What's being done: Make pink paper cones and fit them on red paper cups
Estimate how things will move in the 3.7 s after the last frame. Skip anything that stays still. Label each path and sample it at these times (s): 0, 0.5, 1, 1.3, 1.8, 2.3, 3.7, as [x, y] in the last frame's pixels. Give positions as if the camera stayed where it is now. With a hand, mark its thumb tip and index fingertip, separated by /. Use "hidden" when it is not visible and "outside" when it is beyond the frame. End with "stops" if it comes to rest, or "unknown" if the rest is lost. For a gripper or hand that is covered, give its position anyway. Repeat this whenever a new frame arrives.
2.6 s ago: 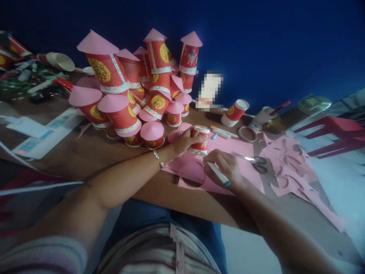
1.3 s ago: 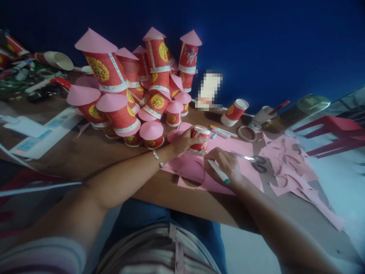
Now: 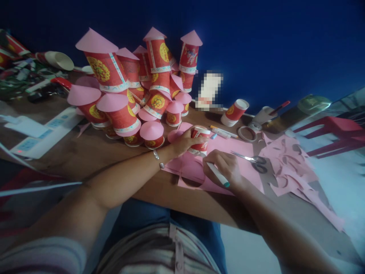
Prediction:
white pen with green end: [218, 174] [217, 174] [217, 174] [218, 172] [217, 174] [219, 174] [227, 177]

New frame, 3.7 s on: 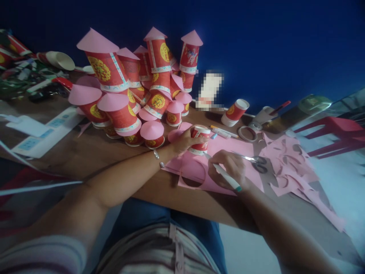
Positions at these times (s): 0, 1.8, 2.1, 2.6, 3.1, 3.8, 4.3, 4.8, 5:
white pen with green end: [227, 177] [207, 213] [225, 163] [220, 171] [221, 170] [220, 169] [220, 167] [220, 170] [220, 170]
left hand: [209, 140]/[206, 131] [205, 130]/[200, 129] [205, 132]/[202, 130] [206, 136]/[204, 129] stops
right hand: [212, 162]/[211, 166] [200, 200]/[192, 199] [213, 151]/[214, 154] [206, 159]/[206, 162] [208, 158]/[206, 161] [206, 157]/[207, 160] [206, 156]/[206, 158] [207, 157]/[208, 160] [208, 158]/[208, 162]

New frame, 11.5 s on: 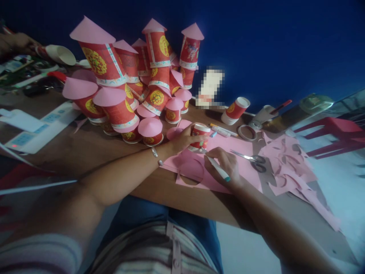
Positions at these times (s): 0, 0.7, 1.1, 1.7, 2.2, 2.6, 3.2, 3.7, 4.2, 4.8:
white pen with green end: [218, 169] [219, 172] [217, 170] [216, 171] [216, 171] [217, 170] [216, 175] [215, 172] [223, 173] [213, 154]
left hand: [209, 138]/[205, 129] [209, 136]/[205, 129] [210, 138]/[205, 129] [209, 137]/[206, 129] [208, 137]/[206, 129] [209, 137]/[206, 129] [209, 139]/[205, 129] [211, 140]/[206, 130] [207, 134]/[204, 127] [204, 131]/[203, 126]
right hand: [207, 156]/[207, 159] [206, 158]/[205, 161] [207, 157]/[206, 160] [207, 158]/[205, 162] [206, 159]/[205, 162] [207, 158]/[206, 162] [205, 161]/[203, 163] [204, 159]/[201, 160] [210, 157]/[207, 156] [207, 152]/[204, 145]

